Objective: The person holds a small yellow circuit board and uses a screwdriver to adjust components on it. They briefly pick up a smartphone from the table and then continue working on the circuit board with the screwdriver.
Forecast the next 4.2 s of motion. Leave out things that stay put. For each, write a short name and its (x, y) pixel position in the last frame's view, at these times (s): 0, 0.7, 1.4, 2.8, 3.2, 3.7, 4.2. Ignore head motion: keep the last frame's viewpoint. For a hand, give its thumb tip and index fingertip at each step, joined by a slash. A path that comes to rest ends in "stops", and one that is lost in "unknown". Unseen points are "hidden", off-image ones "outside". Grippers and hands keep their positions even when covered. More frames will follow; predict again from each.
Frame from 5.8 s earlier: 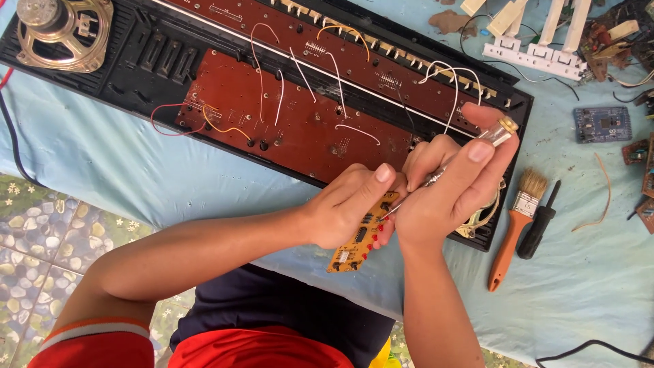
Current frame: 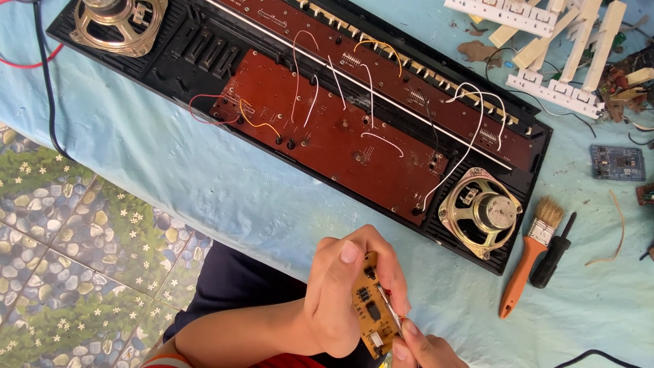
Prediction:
small yellow circuit board: (374, 307) (375, 308) (370, 245) (379, 254) (393, 269) (443, 191) (417, 131)
clear-handled screwdriver: hidden (403, 327) (403, 274) (434, 278) (522, 286) (474, 184) (439, 142)
left hand: (361, 241)/(392, 287) (361, 237)/(396, 285) (357, 176)/(380, 213) (360, 186)/(386, 224) (386, 211)/(423, 237) (458, 149)/(461, 170) (424, 135)/(427, 143)

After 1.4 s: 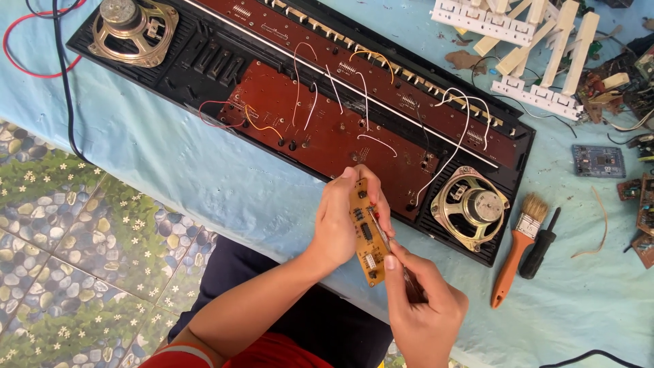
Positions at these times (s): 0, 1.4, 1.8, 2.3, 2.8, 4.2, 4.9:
small yellow circuit board: (367, 232) (375, 239) (387, 243) (428, 170) (406, 123) hidden (410, 145)
clear-handled screwdriver: (399, 261) (428, 264) (505, 262) (460, 173) (429, 137) (433, 145) (435, 141)
left hand: (354, 168)/(375, 202) (357, 177)/(381, 212) (379, 188)/(414, 218) (437, 129)/(445, 155) (411, 124)/(416, 136) (426, 127)/(419, 140) (409, 111)/(424, 140)
right hand: (392, 262)/(394, 249) (430, 272)/(439, 260) (463, 246)/(458, 236) (434, 165)/(442, 183) (409, 143)/(415, 155) (411, 146)/(414, 156) (416, 144)/(412, 154)

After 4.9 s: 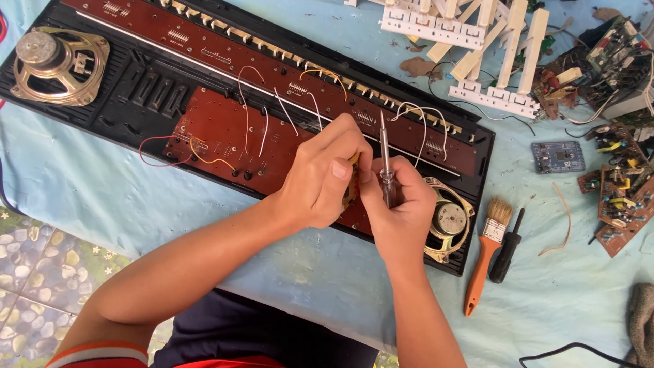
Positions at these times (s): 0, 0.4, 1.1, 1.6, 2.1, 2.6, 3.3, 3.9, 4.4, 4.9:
small yellow circuit board: (350, 184) (359, 170) (361, 160) (348, 191) (345, 193) hidden hidden hidden hidden hidden
left hand: (340, 155)/(369, 172) (349, 165)/(370, 174) (353, 156)/(369, 170) (335, 142)/(371, 170) (335, 155)/(372, 177) (352, 189)/(373, 189) (348, 188)/(367, 180) (351, 191)/(371, 180) (343, 182)/(367, 181) (333, 183)/(365, 180)
right hand: (367, 170)/(364, 181) (367, 173)/(368, 181) (370, 173)/(370, 183) (370, 172)/(369, 178) (370, 177)/(368, 180) (374, 174)/(373, 181) (368, 182)/(372, 188) (375, 180)/(378, 188) (374, 177)/(372, 184) (374, 179)/(373, 183)

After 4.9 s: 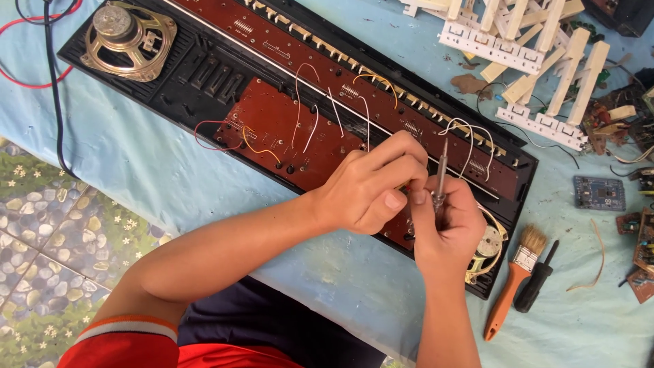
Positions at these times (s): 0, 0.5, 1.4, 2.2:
clear-handled screwdriver: (439, 189) (438, 188) (439, 190) (431, 201)
right hand: (419, 192)/(416, 197) (423, 189)/(418, 194) (414, 194)/(413, 199) (412, 187)/(425, 208)

